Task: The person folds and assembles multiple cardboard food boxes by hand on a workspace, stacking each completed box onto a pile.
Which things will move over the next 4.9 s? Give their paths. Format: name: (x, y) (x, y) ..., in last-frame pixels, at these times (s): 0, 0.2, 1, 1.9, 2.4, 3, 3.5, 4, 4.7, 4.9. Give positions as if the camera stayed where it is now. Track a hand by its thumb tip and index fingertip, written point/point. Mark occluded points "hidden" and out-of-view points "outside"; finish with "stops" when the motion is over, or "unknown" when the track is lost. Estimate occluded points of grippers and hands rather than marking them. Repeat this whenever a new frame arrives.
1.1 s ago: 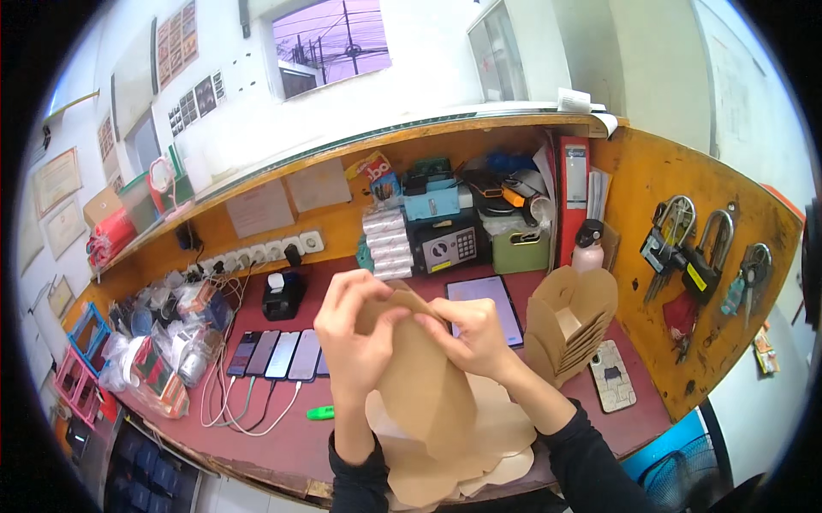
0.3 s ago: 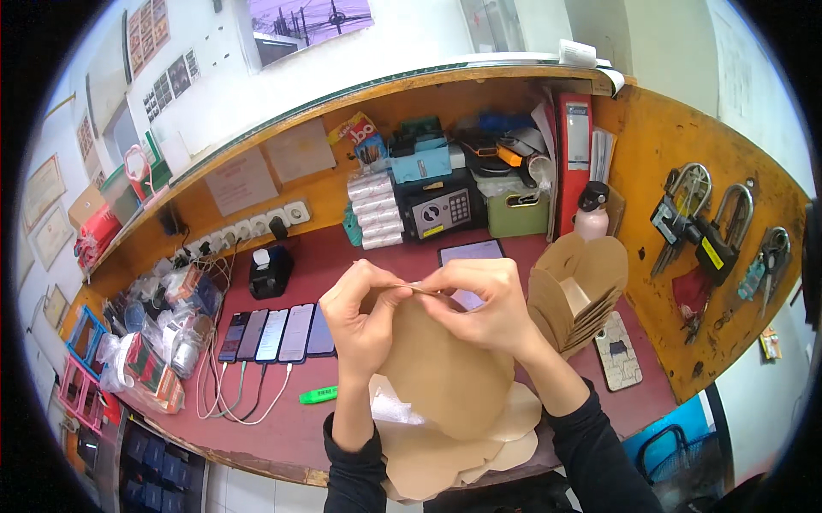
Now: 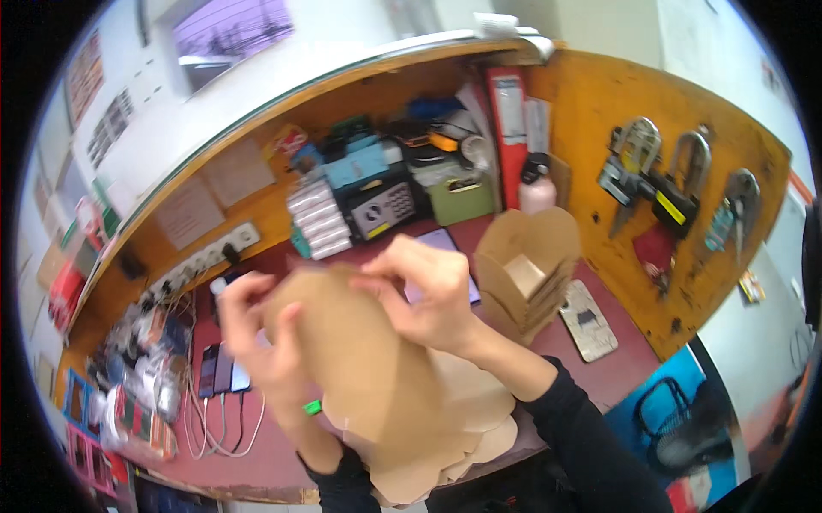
brown cardboard food box: (360, 359) (349, 331) (373, 358) (356, 346) (374, 224) (345, 306) (338, 302) (340, 302) (407, 311) (402, 312)
left hand: (290, 302)/(277, 286) (279, 363)/(292, 302) (309, 340)/(313, 288) (335, 330)/(302, 288) (328, 332)/(333, 315) (264, 298)/(274, 294) (299, 299)/(311, 265) (304, 300)/(323, 266) (431, 375)/(431, 317) (410, 380)/(409, 306)
right hand: (360, 277)/(378, 272) (385, 242)/(404, 242) (384, 317)/(368, 317) (355, 274)/(350, 282) (418, 208)/(405, 174) (376, 279)/(362, 278) (377, 294)/(385, 292) (384, 280)/(378, 257) (408, 266)/(375, 245) (419, 256)/(414, 255)

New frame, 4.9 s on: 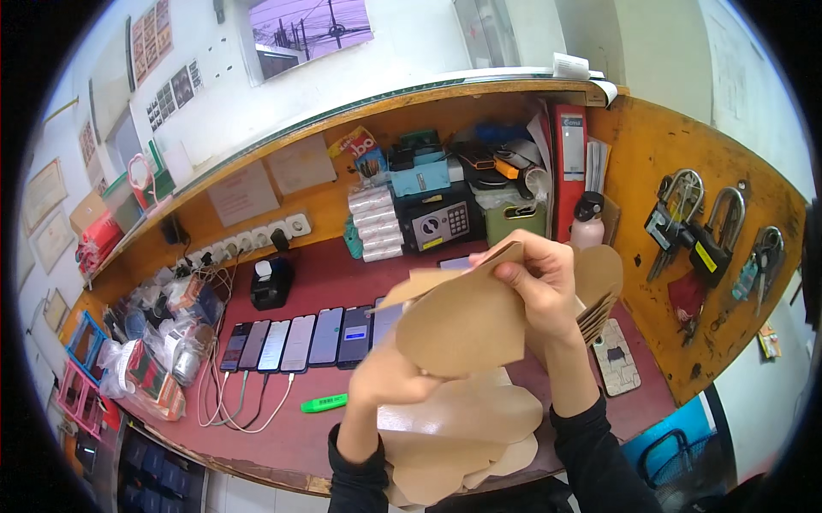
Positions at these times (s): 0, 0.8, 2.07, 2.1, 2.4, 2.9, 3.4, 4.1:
brown cardboard food box: (462, 318) (401, 299) (417, 364) (416, 364) (417, 368) (435, 302) (439, 298) (432, 328)
left hand: (456, 383)/(464, 315) (407, 314)/(409, 274) (398, 384)/(413, 326) (394, 385)/(409, 326) (382, 368)/(370, 311) (428, 342)/(417, 288) (445, 317)/(438, 289) (434, 344)/(428, 296)
right hand: (489, 269)/(485, 267) (465, 296)/(489, 293) (419, 327)/(411, 303) (417, 328)/(409, 308) (419, 344)/(423, 337) (488, 245)/(493, 231) (471, 259)/(473, 237) (482, 305)/(471, 309)

